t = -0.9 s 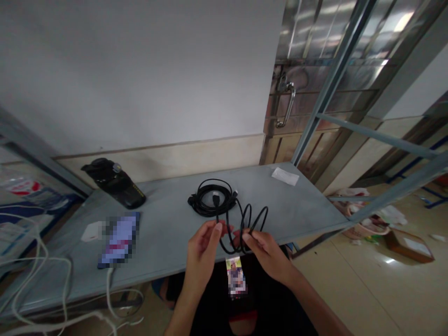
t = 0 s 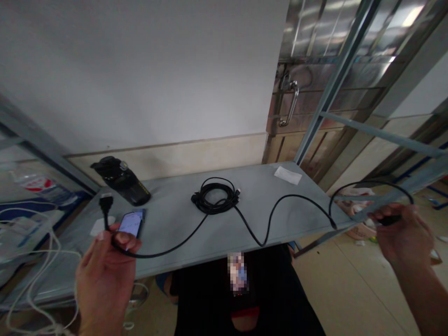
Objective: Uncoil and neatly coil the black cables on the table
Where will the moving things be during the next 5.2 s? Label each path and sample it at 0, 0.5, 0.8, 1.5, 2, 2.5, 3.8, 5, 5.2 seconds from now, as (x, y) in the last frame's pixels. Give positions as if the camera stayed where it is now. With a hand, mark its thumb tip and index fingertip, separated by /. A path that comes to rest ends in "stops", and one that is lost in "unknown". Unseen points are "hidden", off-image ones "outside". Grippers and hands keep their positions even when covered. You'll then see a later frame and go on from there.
short black cable: (262, 243) (250, 219) (212, 236) (213, 204) (218, 181) (218, 184) (218, 192) stops
left hand: (112, 228)/(120, 231) (184, 229)/(190, 229) (193, 228)/(200, 223) (198, 198)/(206, 199) (215, 179)/(208, 176) (208, 190)/(205, 181) (203, 184)/(206, 184) (191, 183)/(193, 187) (191, 184)/(193, 188)
right hand: (404, 203)/(393, 211) (285, 209)/(271, 210) (220, 248)/(218, 256) (211, 246)/(205, 245) (221, 201)/(223, 200) (219, 218)/(225, 202) (234, 185)/(235, 189) (250, 176)/(249, 188) (250, 176)/(249, 188)

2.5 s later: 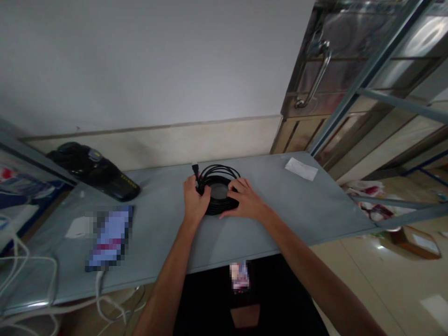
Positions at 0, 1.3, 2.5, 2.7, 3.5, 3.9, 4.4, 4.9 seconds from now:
short black cable: (218, 179) (219, 189) stops
left hand: (206, 186)/(202, 175) (200, 180)/(204, 179) (186, 179)/(189, 182) (186, 179)/(189, 183) (179, 180)/(183, 184) (180, 180)/(183, 184) (179, 182)/(182, 188) (178, 182)/(182, 189)
right hand: (219, 220)/(227, 201) (239, 183)/(240, 186) (260, 172)/(257, 186) (259, 172)/(257, 186) (259, 172)/(257, 186) (261, 170)/(258, 185) (258, 171)/(256, 186) (255, 171)/(255, 187)

